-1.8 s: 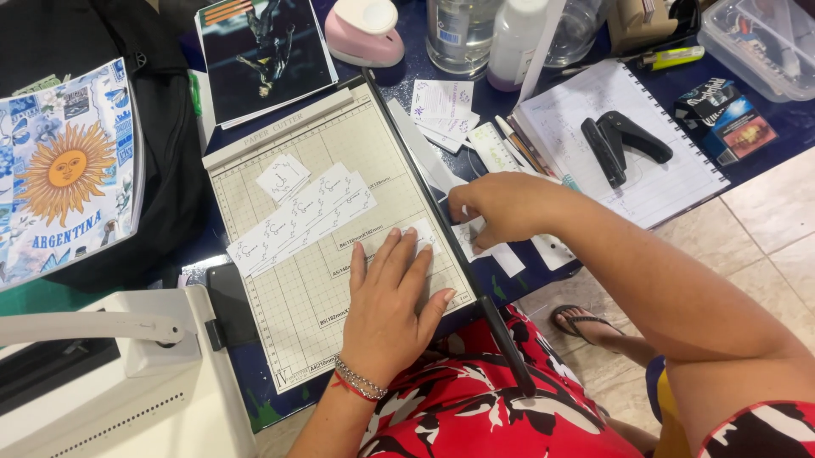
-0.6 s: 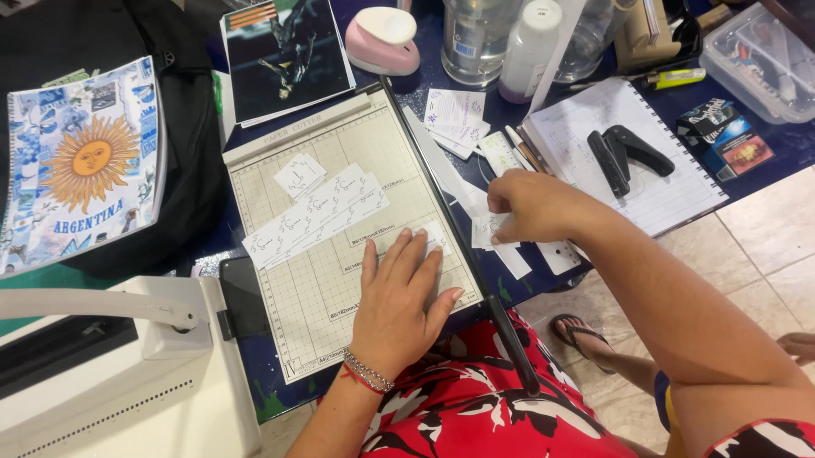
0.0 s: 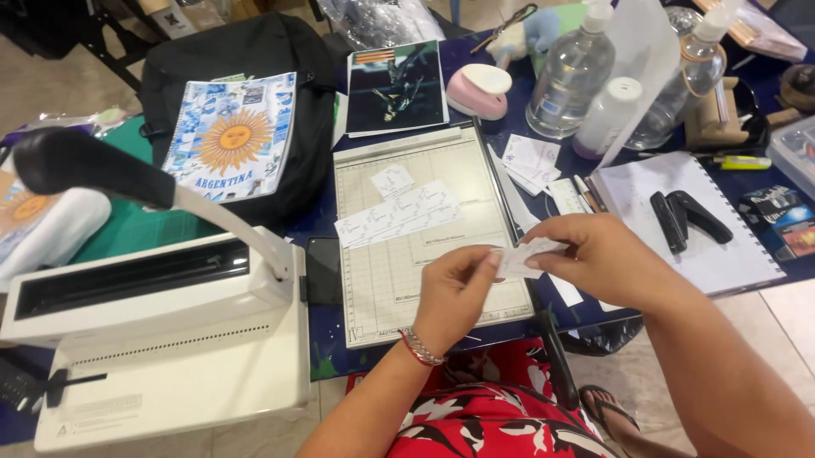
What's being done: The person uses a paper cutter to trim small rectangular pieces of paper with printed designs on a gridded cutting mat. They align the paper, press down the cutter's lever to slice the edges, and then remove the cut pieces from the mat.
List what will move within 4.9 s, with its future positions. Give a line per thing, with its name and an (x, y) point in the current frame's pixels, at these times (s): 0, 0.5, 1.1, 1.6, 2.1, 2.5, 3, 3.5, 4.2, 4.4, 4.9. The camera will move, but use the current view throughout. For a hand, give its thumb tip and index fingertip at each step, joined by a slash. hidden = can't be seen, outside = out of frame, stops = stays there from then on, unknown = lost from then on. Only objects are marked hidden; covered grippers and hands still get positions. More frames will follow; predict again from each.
small printed paper label: (541, 251) (544, 264) (533, 266) (534, 265) (532, 270) (519, 272) (514, 282) (489, 299) (514, 306) (524, 300) (514, 326)
small printed paper label: (512, 262) (464, 271) (434, 293) (460, 278) (465, 278) (472, 280) (470, 290) (473, 279) (474, 283) (478, 281) (474, 304)
left hand: (498, 259)/(506, 257) (450, 270)/(449, 262) (429, 291)/(433, 280) (455, 287)/(454, 267) (452, 289)/(455, 267) (454, 289)/(458, 271) (474, 295)/(457, 279) (462, 289)/(459, 267) (470, 295)/(463, 268) (455, 287)/(452, 265) (452, 291)/(457, 272)
right hand: (531, 263)/(525, 248) (543, 269)/(548, 252) (540, 269)/(542, 249) (533, 270)/(532, 250) (533, 273)/(537, 250) (509, 280)/(510, 253) (506, 290)/(508, 264) (495, 301)/(483, 305) (509, 311)/(496, 301) (517, 304)/(507, 296) (516, 335)/(496, 331)

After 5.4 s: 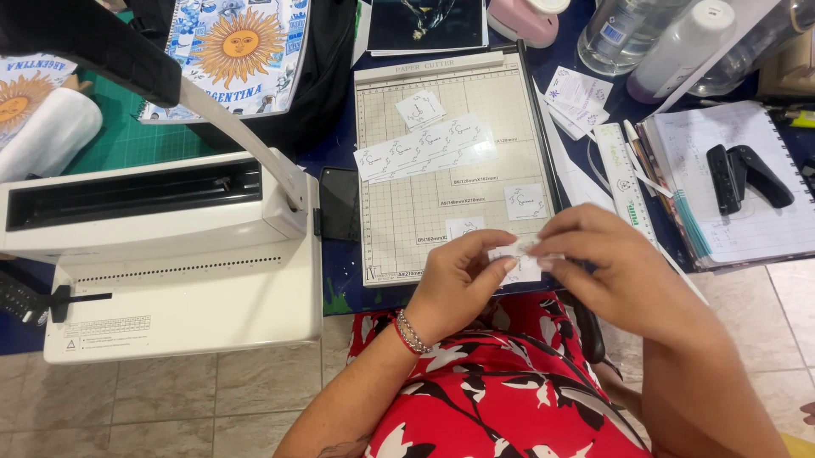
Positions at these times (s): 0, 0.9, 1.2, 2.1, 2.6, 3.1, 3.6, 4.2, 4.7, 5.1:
black paper cutter lever: (558, 204) (558, 204) (558, 204) (558, 204) (558, 204) (558, 204) (559, 209) (588, 196) (584, 194) (574, 191)
small printed paper label: (525, 201) (525, 201) (525, 201) (525, 201) (525, 201) (525, 201) (527, 200) (506, 206) (515, 208) (532, 197)
small printed paper label: (525, 247) (527, 240) (412, 165) (409, 83) (410, 89) (425, 97) (425, 97) hidden hidden hidden
small printed paper label: (513, 263) (517, 245) (409, 169) (408, 87) (409, 92) (426, 101) (426, 101) hidden hidden hidden
small printed paper scrap: (465, 229) (465, 229) (465, 229) (540, 214) (571, 207) (569, 210) (569, 210) (569, 210) (569, 210) hidden
left hand: (511, 264)/(514, 242) (512, 255)/(503, 227) (405, 175)/(396, 158) (404, 101)/(400, 79) (401, 104)/(394, 79) (516, 177)/(516, 161) (522, 216)/(535, 196) (521, 261)/(503, 220) (527, 262)/(529, 219) (545, 254)/(542, 211)
right hand: (545, 267)/(526, 253) (540, 251)/(542, 210) (558, 229)/(561, 190) (532, 236)/(517, 215) (595, 219)/(587, 202) (613, 245)/(608, 230) (556, 306)/(550, 266) (578, 286)/(601, 239) (592, 282)/(628, 246) (595, 277)/(615, 256)

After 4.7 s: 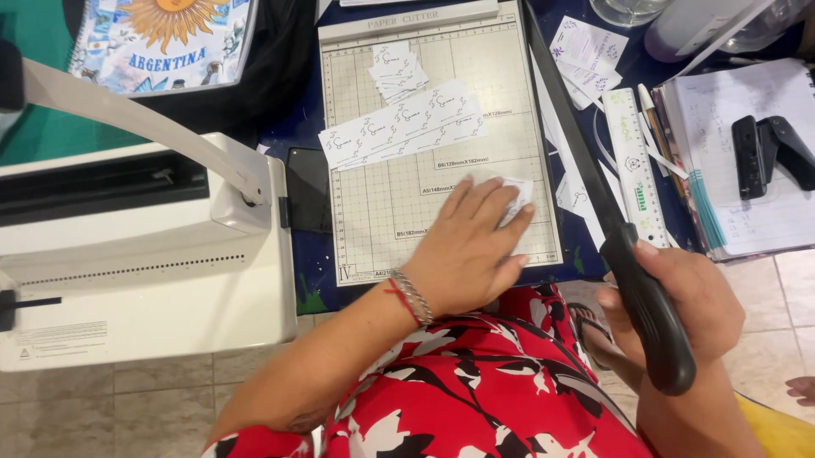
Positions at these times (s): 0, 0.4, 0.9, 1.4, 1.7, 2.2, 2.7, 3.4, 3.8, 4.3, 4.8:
black paper cutter lever: (601, 197) (588, 193) (569, 195) (562, 195) (558, 196) (559, 196) (560, 195) (556, 196) (570, 201) stops
small printed paper label: (513, 198) (534, 186) (539, 186) (536, 187) (535, 186) (535, 186) (535, 185) (535, 184) (527, 265) hidden hidden
left hand: (526, 262)/(530, 211) (547, 254)/(545, 202) (555, 258)/(544, 200) (555, 258)/(544, 202) (554, 259)/(544, 201) (554, 259)/(543, 202) (555, 258)/(543, 201) (551, 251)/(548, 198) (521, 270)/(518, 285) (381, 28)/(391, 7) (482, 103)/(498, 53)
right hand: (601, 293)/(646, 252) (604, 285)/(630, 263) (581, 291)/(605, 282) (577, 287)/(596, 281) (576, 287)/(595, 279) (577, 289)/(594, 280) (578, 287)/(596, 279) (567, 287)/(582, 281) (593, 272)/(613, 240) (610, 248)/(638, 220) outside

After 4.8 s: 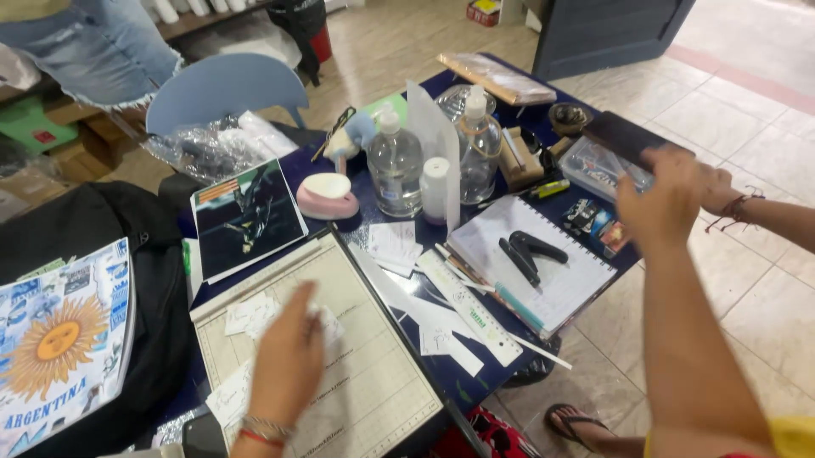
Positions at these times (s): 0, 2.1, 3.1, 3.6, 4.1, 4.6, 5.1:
black paper cutter lever: (414, 356) (414, 356) (414, 356) (414, 356) (398, 357) (383, 365) (371, 361)
long printed paper strip: (261, 375) (273, 345) (279, 346) (283, 346) (360, 393) (349, 405) (354, 405)
left hand: (318, 320)/(316, 284) (275, 381)/(262, 354) (257, 364)/(257, 340) (251, 372)/(253, 362) (332, 401)/(339, 393) (353, 431)/(344, 413) (381, 351)/(369, 317)
right hand: (623, 175)/(644, 151) (507, 272)/(500, 240) (466, 365)/(455, 335) (470, 418)/(459, 359) outside/(447, 402) outside/(444, 418) outside/(456, 398)

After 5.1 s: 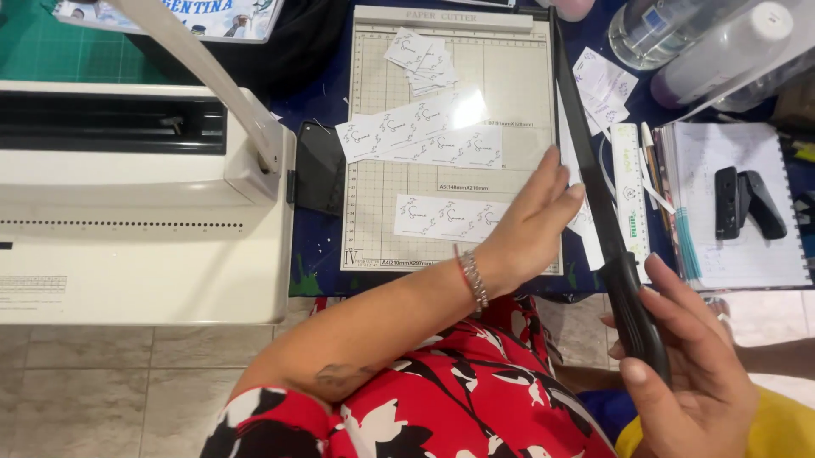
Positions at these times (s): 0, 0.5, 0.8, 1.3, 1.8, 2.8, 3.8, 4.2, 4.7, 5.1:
black paper cutter lever: (599, 197) (605, 206) (603, 208) (600, 207) (589, 206) (573, 214) stops
long printed paper strip: (466, 219) (466, 219) (466, 219) (466, 219) (515, 209) stops
left hand: (578, 194)/(556, 151) (552, 180)/(624, 192) (553, 246)/(574, 259) (519, 285)/(526, 252) (554, 288)/(547, 217) stops
right hand: (620, 359)/(647, 294) (634, 368)/(651, 300) (617, 363)/(632, 297) (617, 352)/(625, 302) (612, 346)/(614, 299) (593, 341)/(595, 302) (593, 342)/(593, 305) (575, 348)/(597, 298) (578, 342)/(600, 294) (579, 340)/(600, 294)

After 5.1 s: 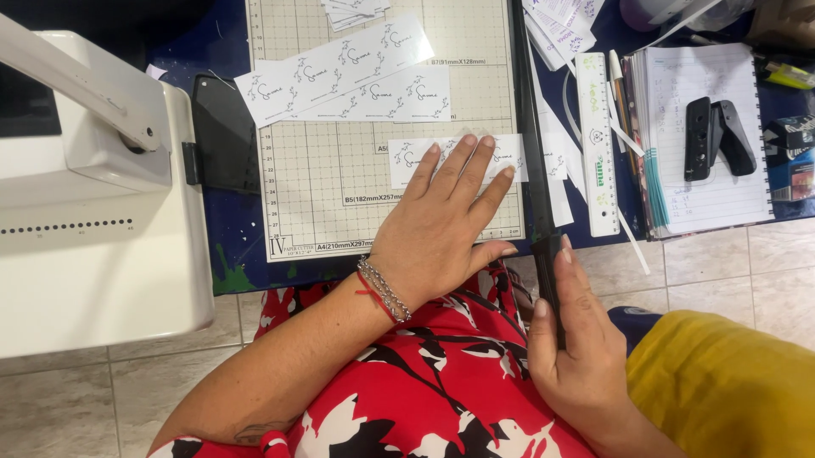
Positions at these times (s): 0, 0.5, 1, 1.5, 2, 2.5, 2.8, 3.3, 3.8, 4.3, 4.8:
black paper cutter lever: (535, 169) (534, 168) (537, 168) (541, 162) (571, 166) (590, 172) (594, 177) (574, 166) (543, 162) (533, 169) (531, 169)
long printed paper strip: (474, 160) (471, 161) (457, 164) (453, 159) (456, 166) (456, 166) (456, 166) (463, 164) (490, 161) stops
small printed paper label: hidden hidden hidden hidden (507, 208) outside outside outside stops
left hand: (517, 250)/(510, 170) (516, 246)/(514, 170) (518, 249)/(518, 171) (536, 267)/(540, 202) (496, 223)/(514, 190) outside outside (469, 239)/(470, 165) (514, 252)/(507, 171) stops
right hand: (544, 307)/(565, 256) (545, 304)/(565, 257) (552, 306)/(574, 262) (567, 316)/(589, 263) (617, 318)/(653, 237) (623, 324)/(654, 248) (622, 325)/(651, 254) (594, 322)/(617, 253) (554, 319)/(574, 263) (548, 315)/(565, 264) (547, 315)/(564, 263)

